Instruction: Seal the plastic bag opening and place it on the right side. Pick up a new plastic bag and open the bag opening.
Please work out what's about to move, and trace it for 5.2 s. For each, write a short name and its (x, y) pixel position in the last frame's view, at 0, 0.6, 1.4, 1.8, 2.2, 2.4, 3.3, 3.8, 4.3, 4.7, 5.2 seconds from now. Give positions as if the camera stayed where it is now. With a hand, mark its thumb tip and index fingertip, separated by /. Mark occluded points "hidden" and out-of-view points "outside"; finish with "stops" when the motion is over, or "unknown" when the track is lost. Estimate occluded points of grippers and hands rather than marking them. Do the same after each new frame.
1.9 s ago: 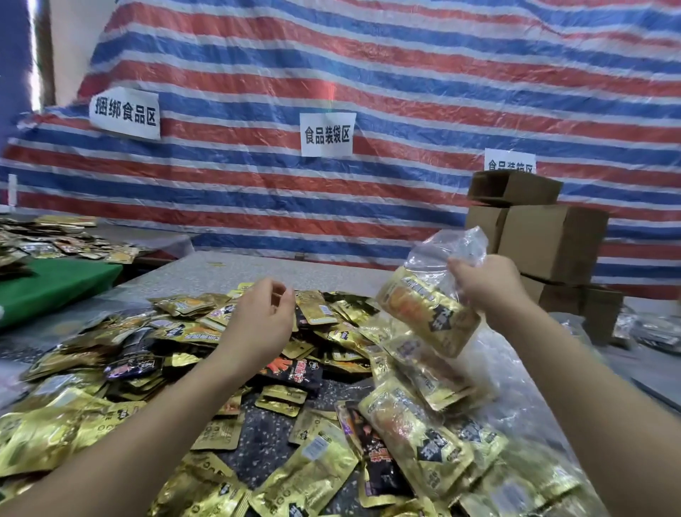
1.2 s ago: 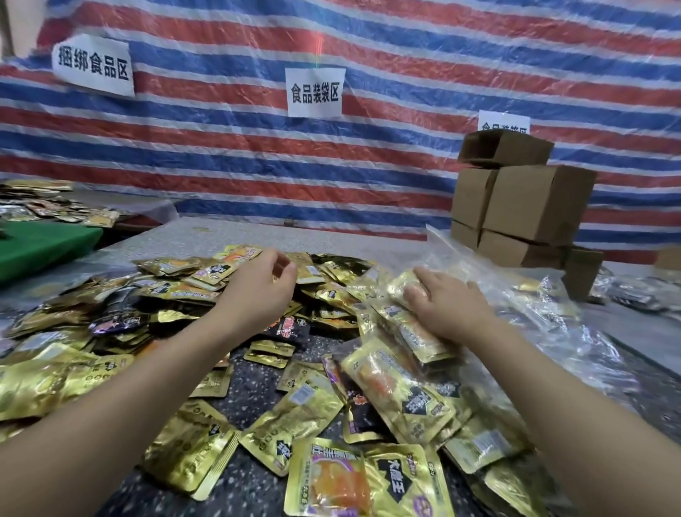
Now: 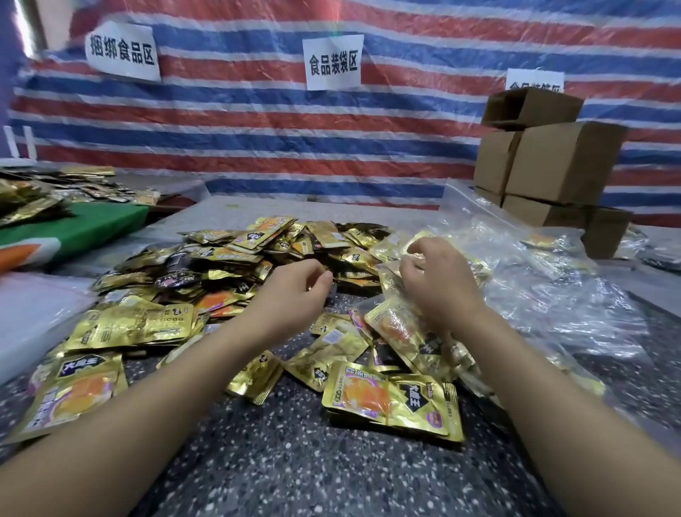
clear zip bag: hidden hidden hidden hidden hidden (47, 293) (189, 280) (321, 302) (320, 300) (317, 311) (326, 321)
left hand: (331, 271)/(329, 288) (274, 300)/(271, 327) (119, 265)/(108, 284) (79, 306)/(58, 321) (70, 295)/(63, 301) (63, 305)/(46, 315) (219, 238)/(230, 228) (342, 317)/(355, 307) (337, 314)/(330, 326) (353, 328)/(330, 345) (341, 318)/(323, 341)
right hand: (405, 255)/(408, 252) (396, 292)/(397, 311) (326, 321)/(349, 339) (316, 320)/(338, 347) (323, 324)/(344, 351) (324, 325)/(346, 351) (332, 314)/(341, 339) (375, 273)/(352, 310) (347, 306)/(340, 317) (328, 318)/(325, 326) (330, 314)/(326, 329)

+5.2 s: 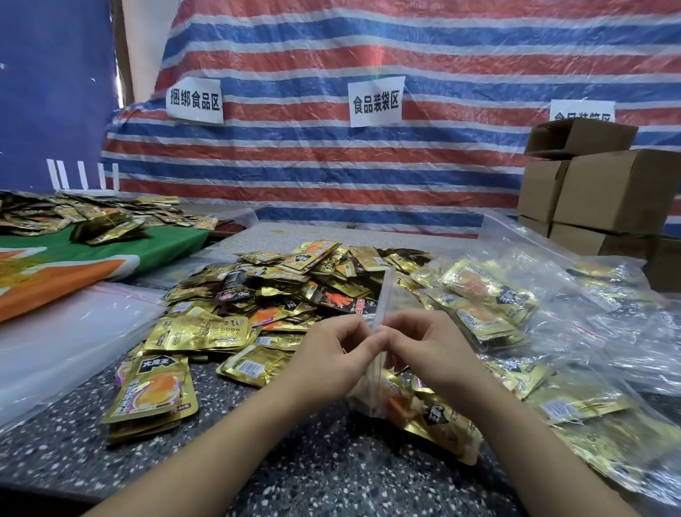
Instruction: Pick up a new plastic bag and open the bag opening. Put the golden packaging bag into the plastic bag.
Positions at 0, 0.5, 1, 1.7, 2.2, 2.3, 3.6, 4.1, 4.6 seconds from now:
clear zip bag: (372, 336) (378, 336) (376, 335) (368, 324) (384, 312) (382, 299) (396, 296) (374, 325) (361, 345)
bundle of gold snack packets: (426, 419) (426, 419) (426, 419) (426, 419) (426, 419) (426, 419) (457, 198) (389, 292) (389, 309)
left hand: (387, 334)/(369, 355) (386, 357)/(371, 373) (360, 324)/(352, 351) (343, 309)/(348, 308) (374, 350)/(351, 355) (359, 326)/(339, 336) (384, 308)/(354, 329) (367, 304)/(337, 329) (364, 305)/(337, 321)
right hand: (376, 330)/(372, 344) (374, 346)/(377, 357) (390, 326)/(391, 344) (399, 330)/(419, 354) (403, 314)/(415, 352) (400, 297)/(407, 353) (435, 217)/(428, 196) (383, 310)/(372, 293) (376, 327)/(379, 327)

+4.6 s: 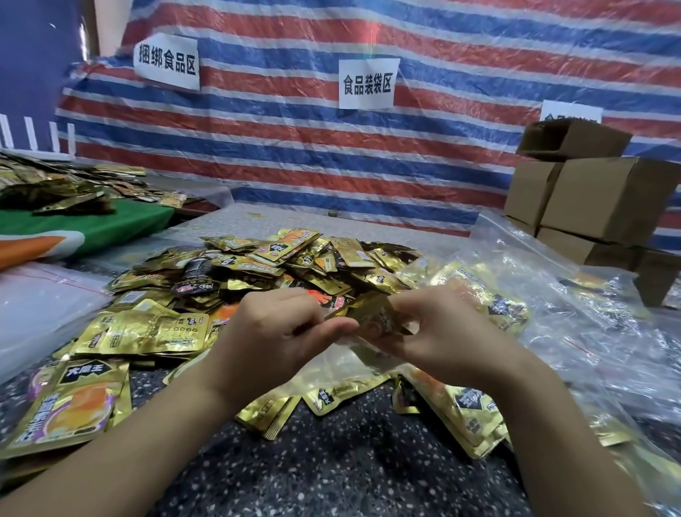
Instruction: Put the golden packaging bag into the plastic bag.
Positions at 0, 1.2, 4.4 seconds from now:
clear zip bag: (340, 362) (346, 309) (334, 382)
bundle of gold snack packets: (375, 318) (334, 359) (340, 404)
bundle of gold snack packets: (144, 333) (144, 333) (244, 181)
left hand: (348, 316)/(313, 332) (338, 194)/(310, 236) (330, 302)/(315, 321)
right hand: (359, 341)/(362, 339) (406, 272)/(403, 262) (236, 205)/(246, 199)

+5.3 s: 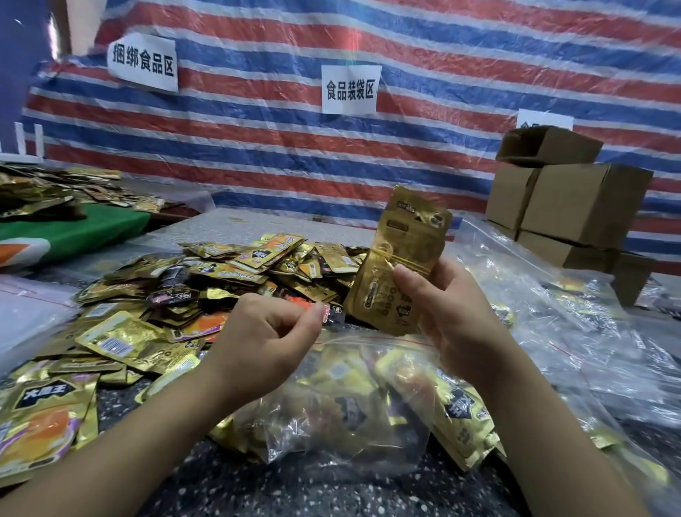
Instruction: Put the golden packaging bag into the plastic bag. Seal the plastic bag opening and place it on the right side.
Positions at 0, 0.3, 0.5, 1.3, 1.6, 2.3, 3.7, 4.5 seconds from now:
clear zip bag: (340, 400) (345, 399) (346, 403) (340, 399) (340, 407) (335, 376) (355, 321) (385, 326)
bundle of gold snack packets: (325, 416) (329, 416) (327, 416) (326, 417) (319, 418) (299, 404) (348, 400) (366, 425)
bundle of gold snack packets: (398, 261) (394, 277) (399, 273) (377, 335) (372, 372) (348, 413) (363, 352) (378, 372)
left hand: (327, 303)/(279, 352) (327, 326)/(316, 350) (327, 343)/(337, 342) (310, 301)/(316, 312) (325, 309)/(330, 318) (305, 277)/(311, 282) (357, 155)/(348, 130) (368, 148)/(389, 178)
right hand: (395, 272)/(384, 256) (395, 283)/(377, 271) (395, 287)/(383, 266) (379, 342)/(372, 337) (370, 375)/(374, 376) (370, 320)/(370, 327) (356, 180)/(372, 199) (375, 178)/(382, 194)

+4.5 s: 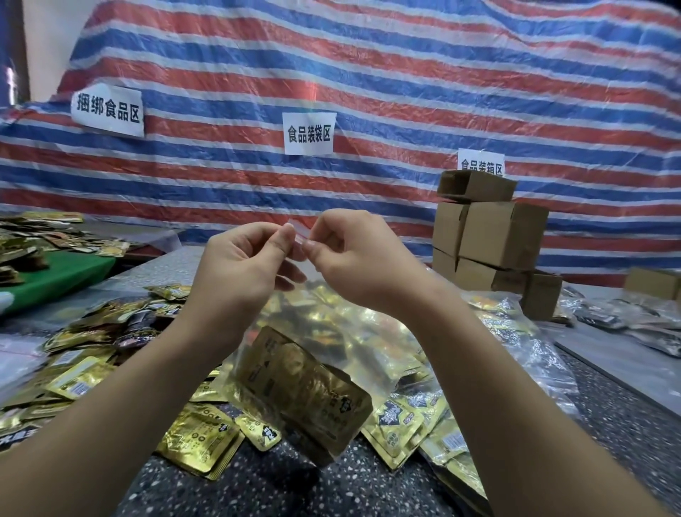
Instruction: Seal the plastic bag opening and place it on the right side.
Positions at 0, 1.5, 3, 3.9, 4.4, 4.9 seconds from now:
clear zip bag: (311, 352) (320, 354) (313, 329) (277, 420) (275, 425) (381, 298)
bundle of gold snack packets: (296, 429) (307, 430) (284, 414) hidden hidden hidden
bundle of gold snack packets: (305, 388) (314, 387) (302, 368) (275, 446) (274, 456) (369, 301)
left hand: (291, 224)/(308, 244) (297, 222)/(308, 241) (261, 211)/(274, 231) (268, 335)/(261, 339) (258, 344)/(256, 378) (271, 323)/(281, 333)
right hand: (301, 242)/(307, 253) (303, 237)/(309, 252) (390, 278)/(394, 299) (257, 401)/(287, 397) (255, 419)/(281, 426) (396, 281)/(382, 294)

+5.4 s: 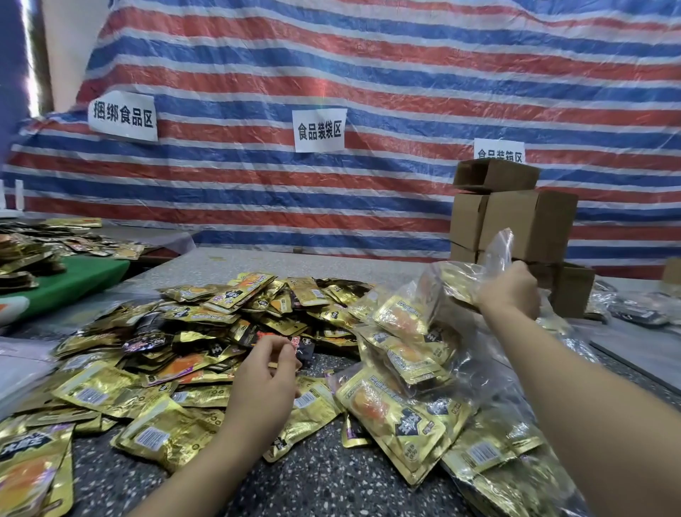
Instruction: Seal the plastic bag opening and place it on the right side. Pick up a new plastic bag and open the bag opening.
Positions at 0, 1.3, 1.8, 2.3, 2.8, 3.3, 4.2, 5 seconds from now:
clear zip bag: (476, 279) (468, 316) stops
bundle of gold snack packets: (463, 282) (477, 319) stops
clear zip bag: hidden hidden hidden hidden (2, 365) (177, 356) (307, 391) (303, 390)
left hand: (289, 343)/(300, 351) (294, 354)/(306, 368) (167, 301)/(158, 309) (61, 364)/(28, 376) (33, 375)/(24, 385) (194, 270)/(202, 271) (301, 360)/(312, 347) (309, 360)/(301, 384)
right hand: (495, 291)/(504, 282) (389, 296)/(387, 317) (313, 344)/(321, 389) (306, 347)/(323, 398) (296, 359)/(318, 409) (301, 353)/(315, 405) (352, 319)/(339, 356) (305, 370)/(298, 383)

